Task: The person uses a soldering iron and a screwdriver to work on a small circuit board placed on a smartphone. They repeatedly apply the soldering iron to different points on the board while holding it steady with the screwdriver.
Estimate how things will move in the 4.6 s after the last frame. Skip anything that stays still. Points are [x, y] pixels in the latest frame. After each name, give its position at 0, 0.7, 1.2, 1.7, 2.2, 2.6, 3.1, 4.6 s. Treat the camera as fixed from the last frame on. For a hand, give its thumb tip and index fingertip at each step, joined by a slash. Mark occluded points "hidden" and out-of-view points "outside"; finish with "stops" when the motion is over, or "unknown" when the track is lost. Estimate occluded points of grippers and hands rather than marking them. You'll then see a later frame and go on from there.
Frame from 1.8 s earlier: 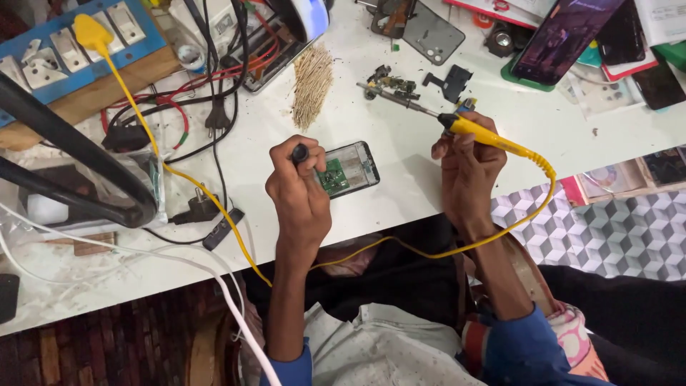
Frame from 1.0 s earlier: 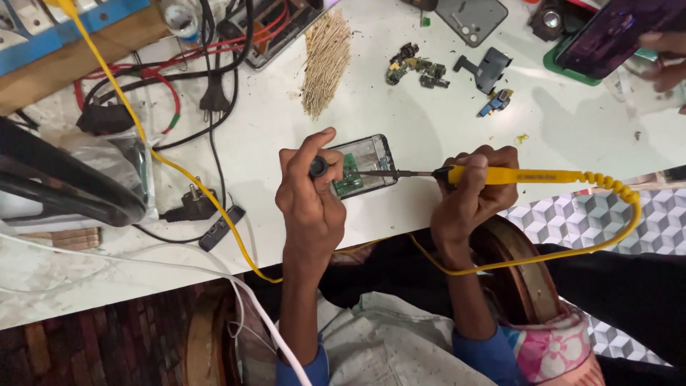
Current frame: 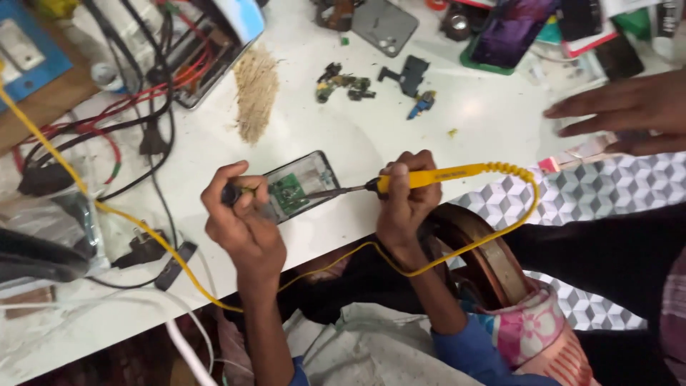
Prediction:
yellow soldering iron: [390, 183] [391, 181] [393, 180] [393, 180] [392, 175] [396, 185] [399, 189] [352, 183]
black and green screwdriver: [234, 194] [240, 194] [244, 195] [248, 197] [239, 200] [245, 200] [246, 200] [247, 192]
left hand: [240, 188]/[239, 163] [244, 190]/[245, 165] [245, 193]/[251, 169] [252, 194]/[258, 171] [241, 197]/[248, 170] [247, 198]/[252, 171] [250, 195]/[252, 169] [249, 195]/[256, 166]
right hand: [401, 164]/[396, 172] [402, 161]/[393, 173] [405, 160]/[395, 172] [407, 161]/[396, 173] [405, 155]/[396, 169] [408, 166]/[401, 177] [411, 170]/[407, 177] [342, 175]/[346, 171]

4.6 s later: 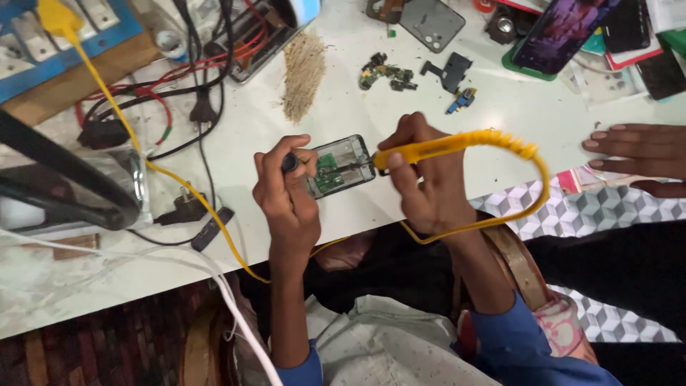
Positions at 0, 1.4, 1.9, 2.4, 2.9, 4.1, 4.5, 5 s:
yellow soldering iron: [394, 158] [425, 72] [404, 89] [396, 107] [433, 113] [443, 175] [436, 170] [433, 170]
black and green screwdriver: [292, 162] [294, 166] [300, 172] [306, 179] [297, 176] stops
left hand: [293, 165]/[303, 137] [295, 179]/[304, 143] [301, 177]/[310, 147] [305, 188]/[317, 154] [297, 184]/[306, 154] [298, 174]/[308, 148] [301, 178]/[313, 149] [300, 172]/[312, 148]
right hand: [387, 148]/[389, 147] [434, 63]/[426, 69] [407, 92]/[406, 89] [398, 107]/[399, 106] [426, 127]/[435, 100] [463, 156]/[447, 168] [456, 151]/[443, 160] [453, 153]/[440, 160]

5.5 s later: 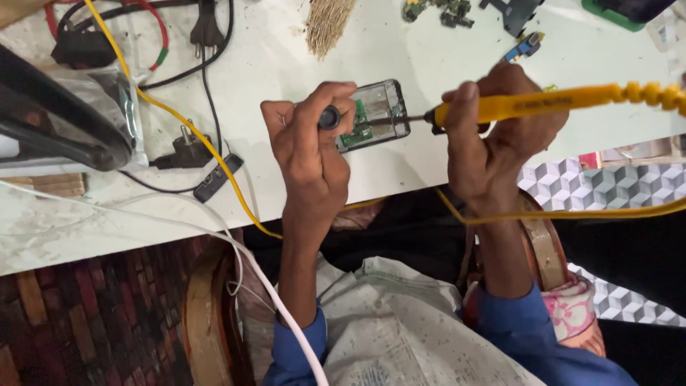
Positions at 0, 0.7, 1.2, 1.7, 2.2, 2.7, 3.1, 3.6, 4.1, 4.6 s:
yellow soldering iron: [463, 113] [444, 96] [452, 86] [487, 33] [462, 20] [464, 26] [451, 36] [427, 47] [431, 17] [425, 28]
right hand: [470, 81]/[465, 112] [419, 72]/[433, 100] [413, 74]/[428, 92] [496, 17]/[494, 19] [457, 16]/[459, 23] [458, 19]/[460, 26] [450, 30]/[454, 38] [421, 42]/[423, 43] [424, 16]/[427, 30] [424, 18]/[427, 31]

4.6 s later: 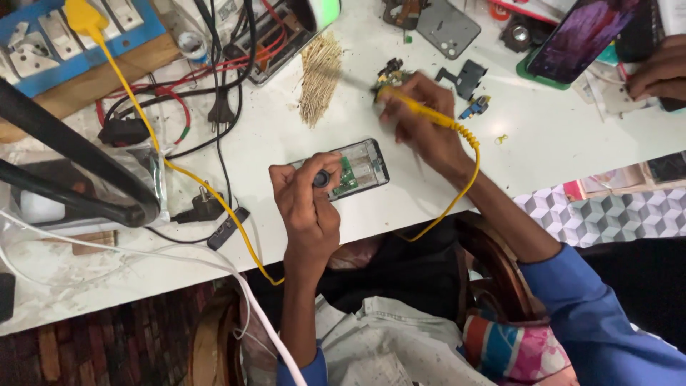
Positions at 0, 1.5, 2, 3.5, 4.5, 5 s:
yellow soldering iron: [394, 98] [486, 126] [455, 163] [425, 174] [484, 188] [416, 173]
black and green screwdriver: [322, 179] [302, 163] [305, 168] [292, 177] outside outside
left hand: [318, 180]/[334, 153] [307, 161]/[319, 146] [307, 165]/[318, 145] [296, 171]/[303, 157] [590, 356]/[607, 352] [581, 349]/[596, 333]
right hand: [392, 91]/[396, 100] [491, 127]/[487, 108] [476, 145]/[463, 155] [424, 156]/[425, 177] [621, 249]/[601, 272] [400, 159]/[400, 159]

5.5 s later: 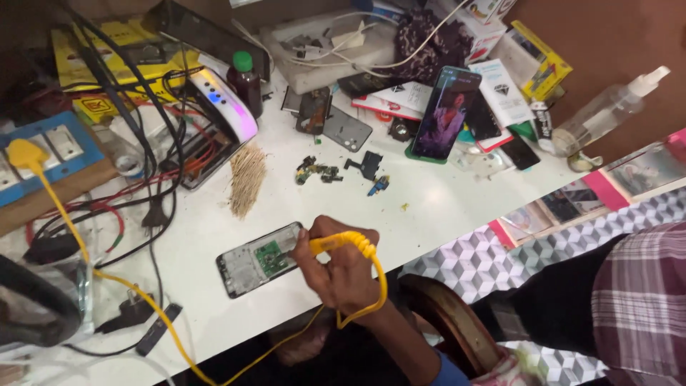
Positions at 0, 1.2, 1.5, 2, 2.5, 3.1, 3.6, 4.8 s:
yellow soldering iron: [319, 246] [331, 257] [354, 219] [326, 184] [324, 193] [368, 228] [361, 239] [303, 246]
black and green screwdriver: hidden [237, 254] [247, 257] [243, 258] [231, 259] [224, 262] [229, 268] [236, 262]
left hand: [437, 377]/[439, 354] [238, 253]/[243, 238] [247, 258]/[252, 239] [243, 258]/[249, 243] [235, 259]/[239, 250] [230, 265]/[231, 248] [235, 264]/[237, 252] [241, 268]/[239, 238]
right hand: [297, 240]/[299, 231] [310, 240]/[329, 261] [354, 200]/[360, 215] [321, 182]/[323, 183] [320, 189]/[328, 195] [373, 218]/[369, 226] [367, 222]/[365, 235] [274, 250]/[301, 250]

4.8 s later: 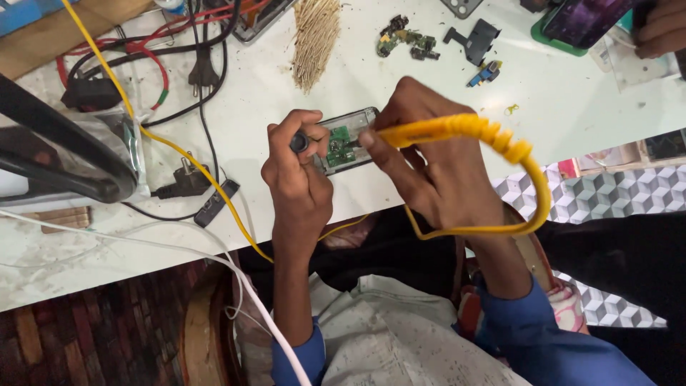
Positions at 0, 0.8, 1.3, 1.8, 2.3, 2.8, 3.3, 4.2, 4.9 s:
yellow soldering iron: [394, 136] [417, 69] [413, 84] [417, 74] [461, 132] [449, 147] [446, 146] [452, 155] [445, 156]
black and green screwdriver: [301, 142] [298, 143] [294, 144] [293, 145] [287, 141] [298, 153] [299, 151] [299, 152] [298, 157]
left hand: [305, 149]/[309, 112] [304, 142]/[309, 118] [300, 140]/[305, 120] [301, 141]/[302, 123] [297, 138]/[299, 114] [305, 147]/[309, 121] [305, 144]/[306, 115] [302, 148]/[306, 120] [301, 152]/[310, 126]
right hand: [360, 136]/[388, 140] [413, 68]/[413, 63] [411, 74]/[415, 87] [417, 69]/[415, 75] [480, 114]/[463, 125] [468, 127]/[453, 142] [462, 126]/[450, 139] [472, 133]/[459, 148] [460, 139]/[450, 151]

